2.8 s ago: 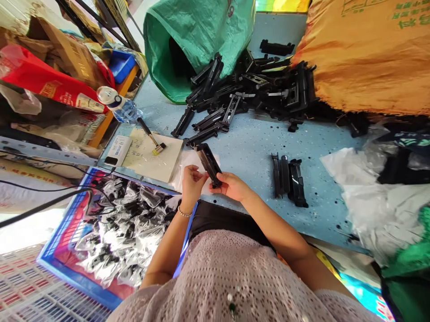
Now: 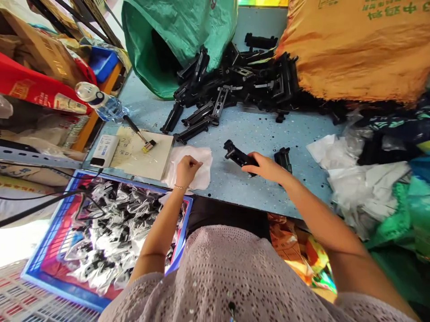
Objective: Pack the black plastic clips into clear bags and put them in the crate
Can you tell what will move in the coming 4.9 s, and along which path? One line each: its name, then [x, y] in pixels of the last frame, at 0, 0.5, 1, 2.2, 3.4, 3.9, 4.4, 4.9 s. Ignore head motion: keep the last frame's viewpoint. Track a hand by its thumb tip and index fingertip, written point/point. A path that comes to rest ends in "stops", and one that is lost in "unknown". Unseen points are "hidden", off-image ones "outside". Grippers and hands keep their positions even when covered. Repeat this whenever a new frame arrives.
black plastic clip: [241, 157] [210, 156] [207, 165] hidden hidden hidden hidden hidden
black plastic clip: [284, 162] [284, 162] [284, 162] [284, 162] [270, 156] [245, 164] [249, 160] [245, 155]
clear plastic bag: hidden hidden hidden hidden [191, 168] [205, 171] [211, 170] [229, 172]
left hand: [200, 162]/[198, 166] [187, 171]/[195, 163] [203, 185]/[211, 166] unknown
right hand: [243, 168]/[243, 163] [212, 170]/[210, 162] [209, 173]/[207, 162] [211, 188]/[210, 187] [268, 165]/[270, 156] [216, 170]/[216, 170] [255, 174]/[253, 163] [250, 165]/[246, 167]

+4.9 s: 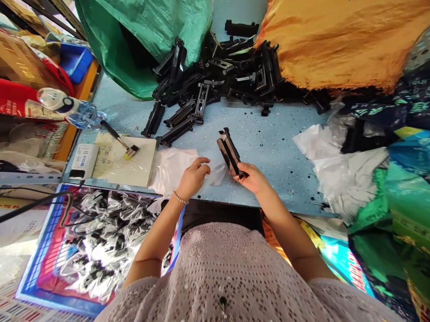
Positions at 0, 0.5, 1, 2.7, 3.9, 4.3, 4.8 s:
black plastic clip: [230, 154] [234, 178] [241, 178] hidden hidden hidden hidden
black plastic clip: hidden hidden hidden hidden [227, 144] [247, 167] [257, 166]
black plastic clip: hidden hidden hidden hidden [228, 109] [225, 107] [225, 143]
clear plastic bag: [215, 173] [216, 161] [222, 153] hidden hidden hidden hidden
left hand: [205, 171]/[209, 171] [216, 171]/[222, 159] [221, 173]/[231, 158] [147, 210]/[143, 208] [219, 145]/[219, 144] [243, 164]/[238, 156] [229, 152]/[218, 133]
right hand: [235, 165]/[231, 166] [250, 185]/[241, 192] [247, 178]/[237, 180] [206, 182]/[206, 182] [224, 167]/[229, 172] [232, 119]/[234, 117] [230, 126]/[232, 141]

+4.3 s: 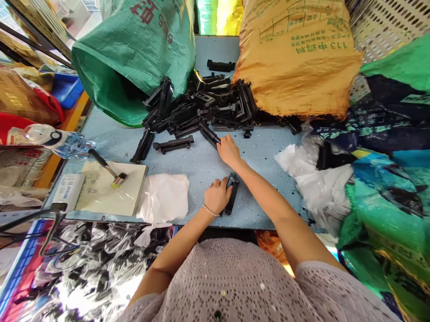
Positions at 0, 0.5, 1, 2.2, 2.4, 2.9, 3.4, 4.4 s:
black plastic clip: [230, 194] [232, 204] stops
black plastic clip: [210, 135] [209, 173] [216, 189] [216, 197] stops
black plastic clip: [173, 144] [173, 144] [173, 144] [173, 144] [171, 146] [191, 170] [198, 168] [191, 181]
left hand: [231, 186]/[226, 177] [215, 177]/[205, 159] [213, 183]/[210, 174] unknown
right hand: [218, 144]/[219, 142] [215, 154]/[218, 166] [220, 152]/[220, 156] [210, 175]/[211, 184] [192, 147]/[186, 142] [202, 159]/[205, 166] [199, 164]/[207, 163] [192, 160]/[194, 164]

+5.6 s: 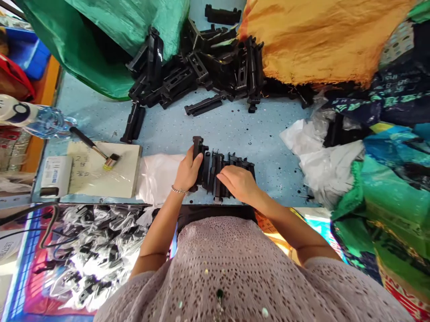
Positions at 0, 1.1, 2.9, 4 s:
black plastic clip: [206, 170] [206, 170] [204, 158] [173, 192]
black plastic clip: [196, 163] [184, 168] hidden hidden
left hand: [200, 153]/[199, 151] [171, 177]/[168, 179] [95, 253]/[97, 255] [153, 183]/[153, 166]
right hand: [216, 180]/[220, 181] [187, 182]/[180, 178] [215, 144]/[206, 142] [190, 192]/[189, 199]

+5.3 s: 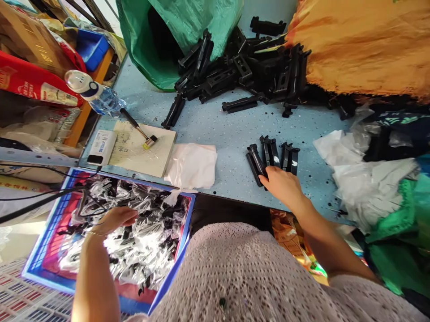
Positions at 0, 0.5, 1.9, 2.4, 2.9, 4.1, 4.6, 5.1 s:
black plastic clip: [290, 159] [290, 159] [290, 159] [290, 159] [290, 159] [290, 159] [290, 159] [283, 165]
black plastic clip: [270, 152] [270, 152] [270, 152] [270, 152] [260, 161] [208, 169] [128, 232] hidden
black plastic clip: [257, 165] [248, 156] [214, 164] hidden hidden hidden hidden hidden
clear plastic bag: [195, 165] [201, 165] [212, 164] hidden hidden hidden hidden hidden
clear plastic bag: hidden hidden hidden [194, 166] [194, 166] [201, 163] [133, 225] hidden
left hand: [151, 208]/[146, 217] [205, 163]/[203, 165] [216, 192]/[228, 179] unknown
right hand: [261, 176]/[267, 177] [249, 168]/[247, 169] [220, 176]/[216, 168] [265, 159]/[274, 153] [265, 168]/[263, 168] [212, 174]/[211, 178] [272, 167]/[267, 160] [283, 173]/[284, 173]

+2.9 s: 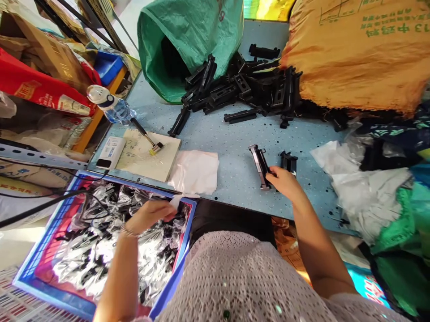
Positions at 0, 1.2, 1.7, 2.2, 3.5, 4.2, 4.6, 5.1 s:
black plastic clip: [289, 165] [289, 165] [289, 165] [283, 171] [209, 181] [212, 172] [179, 217] hidden
black plastic clip: [261, 166] [212, 172] [131, 235] hidden hidden hidden hidden hidden
clear plastic bag: [198, 172] [204, 168] [136, 229] hidden hidden hidden hidden hidden
clear plastic bag: hidden hidden [198, 171] [198, 171] [196, 176] [209, 168] [192, 200] hidden
right hand: [266, 174]/[264, 174] [214, 180]/[213, 183] [272, 173]/[267, 167] [284, 179]/[284, 180] [216, 178]/[214, 174] [223, 181]/[222, 176] [220, 199]/[216, 198] [223, 184]/[223, 183]

